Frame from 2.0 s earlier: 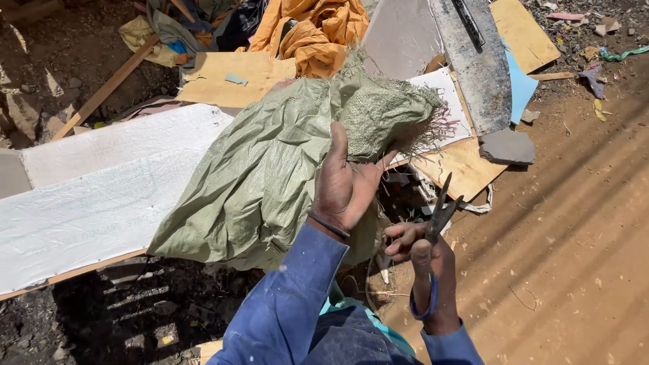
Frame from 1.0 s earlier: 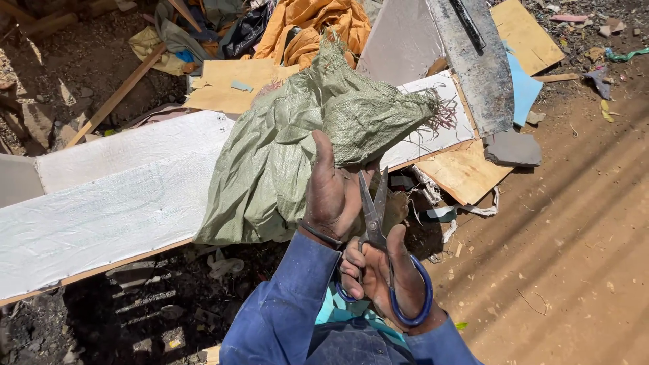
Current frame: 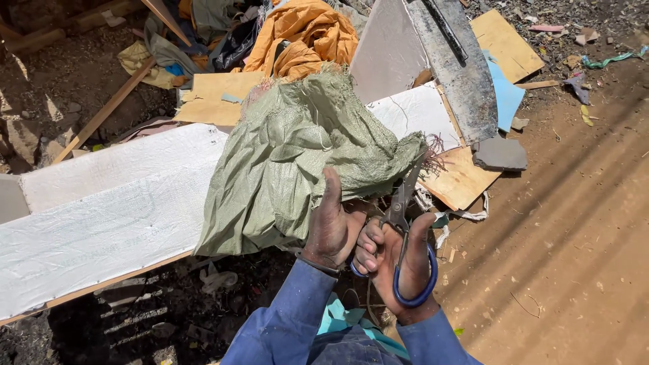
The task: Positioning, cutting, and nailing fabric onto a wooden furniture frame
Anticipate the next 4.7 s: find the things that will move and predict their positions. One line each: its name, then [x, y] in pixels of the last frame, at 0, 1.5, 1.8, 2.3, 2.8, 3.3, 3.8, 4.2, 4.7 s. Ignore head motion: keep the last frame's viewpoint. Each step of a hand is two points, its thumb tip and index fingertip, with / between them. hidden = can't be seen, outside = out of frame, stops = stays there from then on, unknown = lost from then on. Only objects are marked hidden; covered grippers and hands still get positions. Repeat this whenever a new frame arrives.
green woven sack: [299, 162] [291, 186] [292, 200] [265, 249] [310, 307] [257, 364] outside outside [197, 276]
blue-handled scissors: [398, 223] [365, 223] [351, 232] [487, 182] [316, 285] outside outside outside [260, 190]
left hand: [325, 171]/[364, 174] [306, 252]/[295, 220] [283, 246]/[291, 239] outside [282, 296]/[278, 268] [230, 334]/outside outside/[95, 354] [155, 353]/[161, 327] [149, 265]/[163, 255]
right hand: [435, 216]/[382, 244] [356, 232]/[354, 216] [342, 234]/[366, 229] [478, 165]/[491, 160] [318, 275]/[321, 244] [261, 329]/[247, 318] [159, 326]/[155, 326] [71, 340]/[102, 321] [289, 198]/[295, 185]

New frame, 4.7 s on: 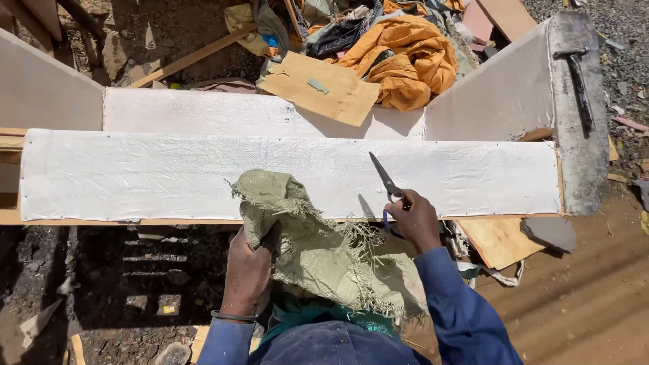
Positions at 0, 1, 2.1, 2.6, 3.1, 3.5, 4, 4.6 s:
green woven sack: [319, 253] [386, 194] [408, 126] [389, 149] [392, 184] [413, 178] [394, 174] [339, 148]
blue-handled scissors: [392, 193] [417, 169] [440, 178] stops
black bolt-headed hammer: [578, 86] [578, 86] hidden [473, 173] [415, 196] [380, 182] [436, 58] [383, 153]
left hand: [278, 227]/[279, 220] [363, 182]/[333, 186] [349, 91]/[346, 84] [345, 90]/[307, 58] [330, 193]/[322, 168] [369, 177]/[368, 167] [378, 236]/[363, 228] [286, 124]/[233, 117]
right hand: [388, 205]/[394, 195] [420, 175]/[434, 189] unknown

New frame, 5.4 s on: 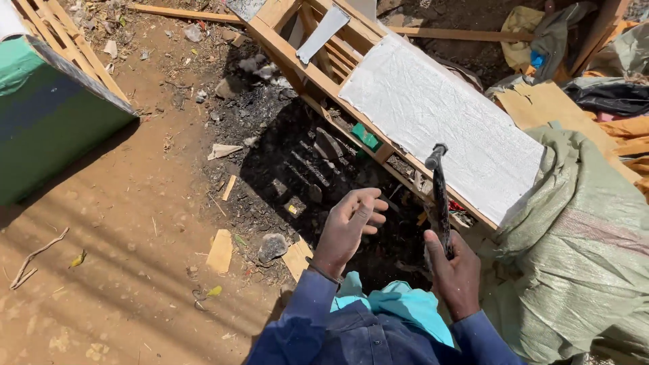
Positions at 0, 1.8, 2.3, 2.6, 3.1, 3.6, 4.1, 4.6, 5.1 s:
black bolt-headed hammer: [440, 198] outside [413, 308] [414, 260] [416, 178] [401, 165] [413, 156] [404, 169] [400, 163]
left hand: [366, 202]/[378, 189] [394, 152]/[400, 146] [397, 151]/[403, 144] [399, 153]/[405, 146] [390, 156]/[395, 147] [384, 157]/[386, 152] [389, 152]/[394, 143] stops
right hand: [430, 237]/[444, 261] outside unknown

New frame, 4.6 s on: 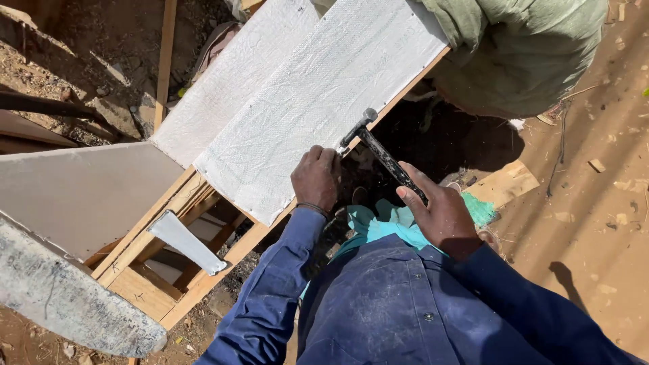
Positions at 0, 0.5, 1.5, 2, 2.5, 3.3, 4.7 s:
black bolt-headed hammer: [383, 157] [375, 161] [379, 165] [371, 165] [366, 163] [434, 291] [401, 141]
left hand: [338, 159]/[333, 162] [335, 159]/[330, 159] [339, 167]/[337, 165] [340, 168]/[338, 165] [339, 170]/[337, 166] [364, 132]/[356, 128] [363, 133]/[361, 126]
right hand: [401, 192]/[403, 164] [393, 199]/[396, 167] [394, 198]/[399, 168] [388, 197]/[393, 171] [387, 198]/[389, 169] [455, 239]/[400, 216] [409, 184]/[423, 152]

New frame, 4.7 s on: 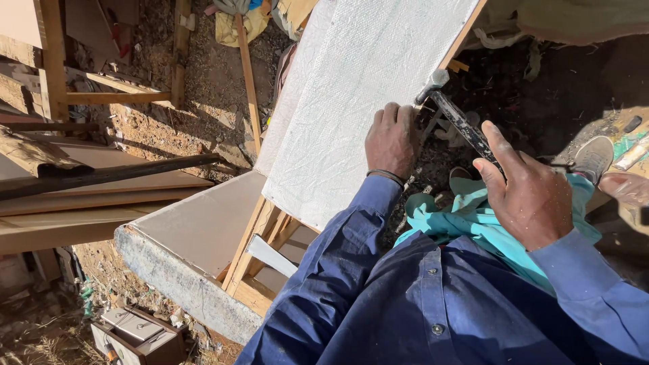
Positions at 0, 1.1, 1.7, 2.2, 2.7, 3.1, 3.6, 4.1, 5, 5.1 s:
black bolt-headed hammer: [456, 120] [449, 115] [447, 117] [466, 102] [446, 120] [445, 117] [455, 117] [479, 96] [459, 104] [452, 105]
left hand: [414, 121]/[410, 114] [416, 124]/[414, 114] [419, 125]/[414, 121] [417, 125]/[414, 124] stops
right hand: [479, 168]/[489, 126] [476, 155]/[483, 119] [472, 153]/[474, 118] [484, 150]/[490, 106] [475, 160]/[476, 124] [471, 162]/[473, 125] [476, 164]/[480, 127] [502, 166]/[477, 139] [485, 167]/[464, 146] [484, 172]/[475, 151]

